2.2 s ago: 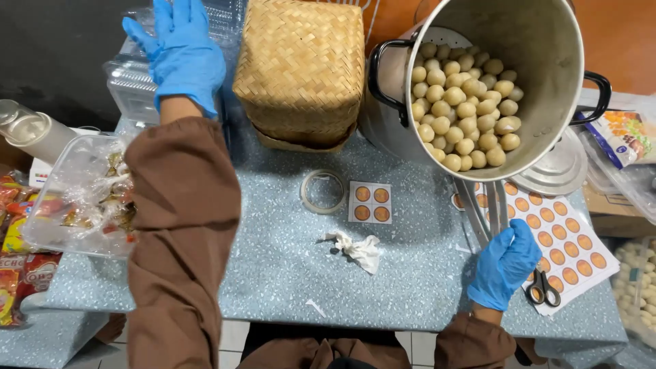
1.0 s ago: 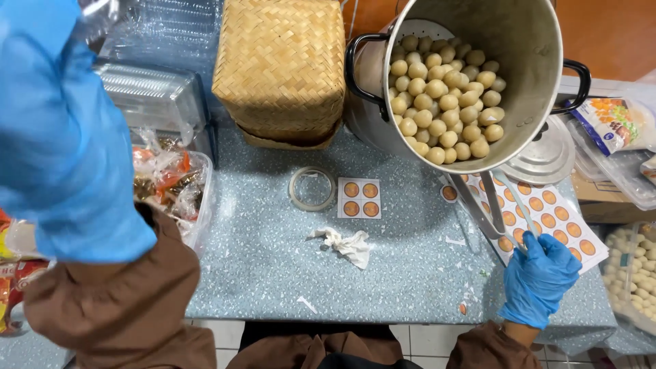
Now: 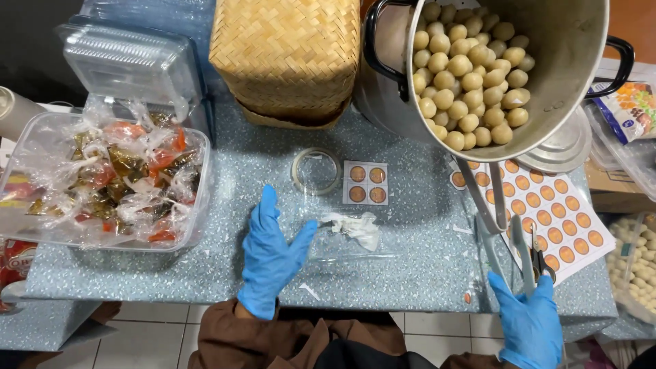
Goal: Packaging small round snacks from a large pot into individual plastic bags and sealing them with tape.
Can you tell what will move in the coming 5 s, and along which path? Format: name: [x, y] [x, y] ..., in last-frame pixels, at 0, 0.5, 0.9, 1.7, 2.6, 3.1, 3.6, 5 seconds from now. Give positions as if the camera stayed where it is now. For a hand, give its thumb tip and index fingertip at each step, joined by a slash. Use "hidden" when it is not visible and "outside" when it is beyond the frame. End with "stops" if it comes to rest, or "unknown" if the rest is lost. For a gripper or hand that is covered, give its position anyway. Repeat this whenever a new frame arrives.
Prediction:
light blue plastic tongs: [509, 256] [508, 255] [353, 204] [419, 227] [454, 229] [402, 223] [587, 216] [512, 199]
clear plastic clamshell container: [343, 231] [317, 234] [246, 228] [226, 244] [273, 222] [287, 237] [315, 240] [367, 225]
crumpled white tissue: [355, 229] [355, 229] [329, 220] [457, 227] [465, 231] [470, 233] stops
left hand: [318, 226]/[269, 187] [282, 217]/[267, 186] [232, 222]/[218, 190] [227, 221]/[223, 206] [234, 229]/[228, 193] [254, 239]/[255, 201] [282, 237]/[286, 201] [327, 211]/[334, 183]
right hand: [495, 273]/[546, 279] [489, 293]/[499, 283] [339, 231]/[354, 210] [417, 249]/[421, 234] [446, 263]/[450, 245] [420, 253]/[416, 240] [549, 263]/[565, 221] [597, 185]/[578, 169]

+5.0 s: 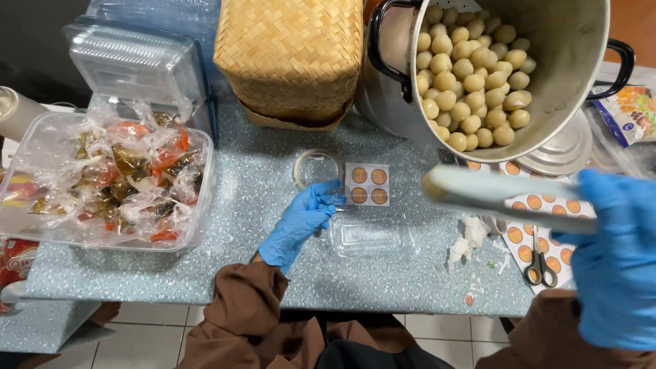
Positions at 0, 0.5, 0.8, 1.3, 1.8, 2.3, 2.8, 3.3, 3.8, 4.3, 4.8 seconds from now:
light blue plastic tongs: [518, 200] [394, 229] [522, 188] [559, 49] [572, 51] [433, 236] [393, 223] [633, 58] [547, 37] [510, 55] [568, 67]
round beige snack ball: [434, 189] [351, 230] [369, 232] stops
round beige snack ball: hidden hidden hidden [490, 51] [504, 42] [374, 234] [353, 225] [355, 219] stops
left hand: [332, 211]/[338, 183] [334, 212]/[342, 186] [330, 213]/[341, 186] [335, 209]/[342, 183] [334, 207]/[340, 181] [336, 208]/[340, 184] [339, 208]/[341, 183] [338, 210]/[342, 182] [339, 208]/[346, 183] [357, 157]/[337, 113] [374, 56]/outside
right hand: [604, 186]/[585, 170] [420, 246]/[415, 206] [563, 189]/[568, 165] [616, 12]/[614, 37] [636, 17]/[631, 49] [484, 229]/[471, 209] [423, 238]/[403, 197] outside [634, 28]/outside [570, 60]/[567, 21] [634, 50]/[643, 36]

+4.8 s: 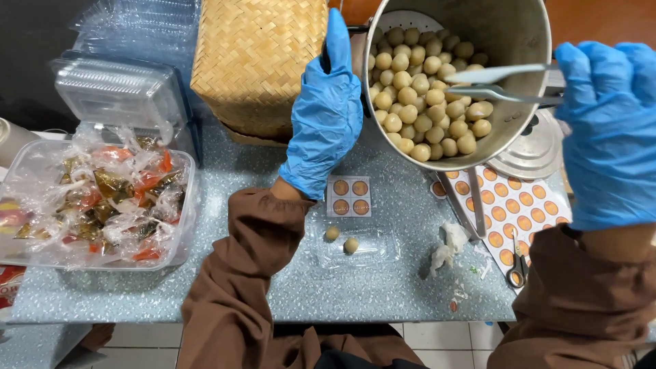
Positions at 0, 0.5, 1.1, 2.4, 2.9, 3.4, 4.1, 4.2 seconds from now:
light blue plastic tongs: [518, 84] [485, 155] [443, 112] [496, 109] [459, 64] [475, 41] [433, 159] [426, 157]
large metal pot of round snacks: [456, 78] [440, 77] [437, 74] [434, 71] [433, 73] [436, 69] [432, 74] [432, 76]
left hand: [343, 81]/[337, 25] [330, 86]/[316, 86] [307, 96]/[309, 89] [323, 84]/[301, 51] [322, 87]/[300, 53] [321, 85]/[308, 65] [322, 92]/[295, 56] [324, 92]/[297, 58]
right hand: [573, 68]/[577, 56] [534, 142]/[536, 124] [475, 92]/[493, 92] [536, 111]/[523, 87] [482, 27]/[498, 46] [506, 12]/[546, 26] [449, 144]/[460, 147] [434, 129]/[457, 135]

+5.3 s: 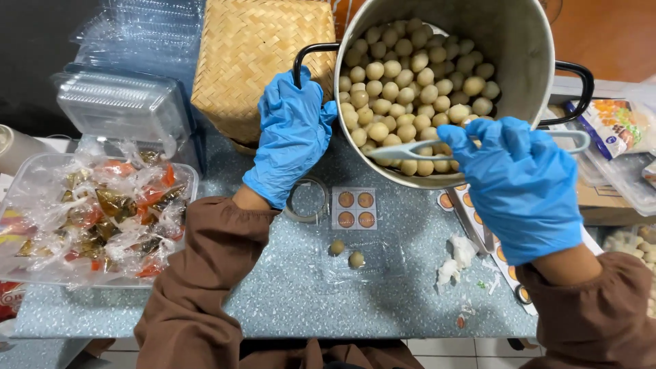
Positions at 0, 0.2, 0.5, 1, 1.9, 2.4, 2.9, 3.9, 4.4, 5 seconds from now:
light blue plastic tongs: [425, 151] [425, 128] [429, 88] [474, 80] [506, 120] [486, 43] [515, 22] [462, 112] [487, 115] [439, 249]
round beige snack ball: hidden hidden hidden hidden hidden hidden hidden [406, 107] [425, 105] [380, 240]
left hand: [327, 105]/[310, 91] [322, 106]/[309, 81] [329, 103]/[312, 108] [331, 103]/[320, 96] [324, 98]/[313, 110] [315, 102]/[313, 110] [329, 112]/[340, 66] [310, 205]/[275, 175] [301, 240]/[308, 229] [325, 232]/[325, 234]
right hand: [453, 134]/[478, 130] [446, 107]/[477, 111] [456, 74]/[466, 78] [520, 67]/[509, 37] [535, 84]/[514, 84] [589, 29]/[601, 21] [628, 89]/outside [486, 105]/[512, 92] [525, 89]/[536, 119] [511, 258]/[475, 236]

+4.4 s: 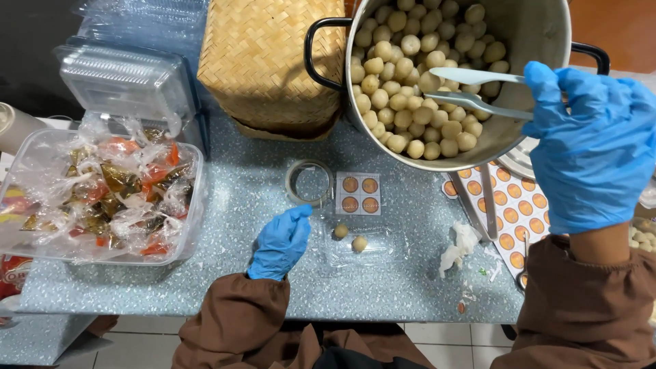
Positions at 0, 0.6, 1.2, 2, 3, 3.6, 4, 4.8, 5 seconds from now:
light blue plastic tongs: [492, 92] [439, 229] [404, 233] [473, 111] [407, 231] [499, 134] [506, 129] [393, 227] [392, 229]
round beige snack ball: [429, 82] [380, 221] [335, 243] stops
round beige snack ball: hidden hidden hidden [420, 115] [349, 250] stops
round beige snack ball: hidden hidden hidden hidden hidden hidden [451, 119] [354, 235] [346, 234]
left hand: [300, 221]/[307, 211] [324, 214]/[325, 216] [321, 219]/[325, 210] [323, 221]/[319, 213] [319, 217]/[319, 211] [319, 217]/[318, 208] [320, 216]/[319, 208] [323, 223]/[316, 209] [323, 223]/[316, 207]
right hand: [533, 64]/[543, 97] [510, 238]/[475, 215] [445, 232]/[417, 210] [496, 110]/[512, 110] [456, 230]/[422, 203] [541, 112]/[573, 121] [546, 104]/[559, 133] [420, 235]/[401, 211] [423, 238]/[402, 211]

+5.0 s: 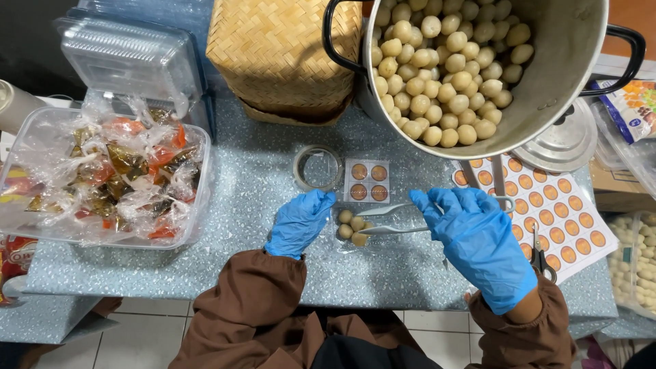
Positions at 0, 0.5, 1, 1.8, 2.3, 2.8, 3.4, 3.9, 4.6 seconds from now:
light blue plastic tongs: [405, 218] [409, 228] [516, 105] [483, 203] [409, 210] [404, 211] [520, 80] [530, 88] [415, 230]
round beige snack ball: hidden hidden [459, 104] [417, 190] [374, 215] [367, 215] stops
round beige snack ball: hidden hidden hidden hidden hidden hidden hidden [475, 88] [384, 242]
right hand: [437, 228]/[417, 200] [455, 217]/[419, 195] [561, 79]/[596, 88] [531, 181]/[544, 199] [442, 214]/[424, 193] [434, 214]/[415, 195] [570, 46]/[600, 58] [588, 53]/[600, 81] [463, 220]/[422, 206]

